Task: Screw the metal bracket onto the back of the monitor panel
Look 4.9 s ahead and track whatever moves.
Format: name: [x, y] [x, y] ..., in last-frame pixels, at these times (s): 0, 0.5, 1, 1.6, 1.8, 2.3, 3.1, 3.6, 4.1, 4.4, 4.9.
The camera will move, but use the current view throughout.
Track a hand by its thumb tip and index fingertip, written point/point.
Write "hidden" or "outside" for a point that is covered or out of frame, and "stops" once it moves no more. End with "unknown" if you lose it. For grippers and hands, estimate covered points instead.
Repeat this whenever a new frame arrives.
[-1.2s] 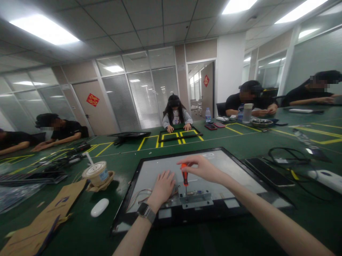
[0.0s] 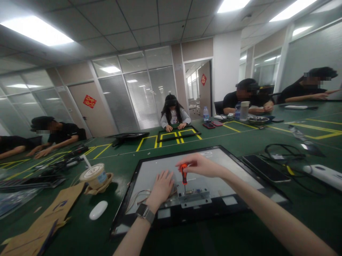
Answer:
right hand: [182, 171]/[175, 168] [183, 173]/[177, 172] [183, 173]/[174, 170] [185, 174]/[179, 171] [183, 174]/[180, 173] [186, 180]/[180, 176] [186, 180]/[186, 176] [188, 175]/[183, 171] [183, 172]/[175, 169] [185, 168]/[179, 163] [182, 175]/[176, 169]

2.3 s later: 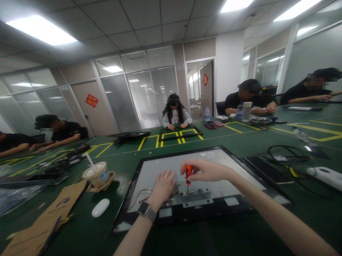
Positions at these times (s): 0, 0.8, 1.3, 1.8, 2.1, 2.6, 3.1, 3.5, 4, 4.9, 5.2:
orange and black screwdriver: [188, 179] [189, 178] [189, 178] [188, 178] [188, 177] [187, 178] [187, 179] [187, 178] [188, 178] [188, 177] [200, 176]
right hand: [188, 179]/[182, 175] [188, 180]/[188, 176] [190, 175]/[185, 171] [185, 171]/[177, 168] [187, 168]/[181, 163] [184, 174]/[178, 168] [187, 179]/[181, 178] [188, 174]/[181, 172] [191, 176]/[187, 175] [191, 177]/[186, 173] [194, 172]/[193, 168]

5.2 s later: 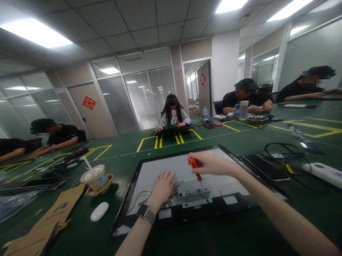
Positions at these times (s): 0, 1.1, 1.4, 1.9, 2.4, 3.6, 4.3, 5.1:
orange and black screwdriver: [198, 176] [198, 173] [198, 173] [200, 173] [203, 174] [202, 173] [203, 176] [207, 174]
right hand: [192, 172]/[192, 168] [193, 168]/[193, 165] [192, 169]/[193, 166] [195, 161]/[189, 164] [190, 160]/[204, 166] [199, 165]/[198, 171] [201, 163]/[198, 168] [208, 165]/[202, 158]

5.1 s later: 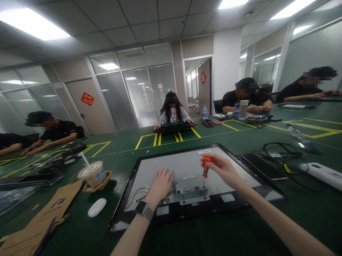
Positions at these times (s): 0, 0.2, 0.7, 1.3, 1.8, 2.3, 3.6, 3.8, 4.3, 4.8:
right hand: [206, 163]/[201, 156] [209, 162]/[203, 158] [207, 169]/[200, 159] [207, 167]/[203, 161] [207, 167]/[203, 161] [210, 165]/[202, 159] [211, 165]/[202, 157] [209, 166]/[202, 163] [208, 167]/[202, 155] [207, 168]/[201, 156]

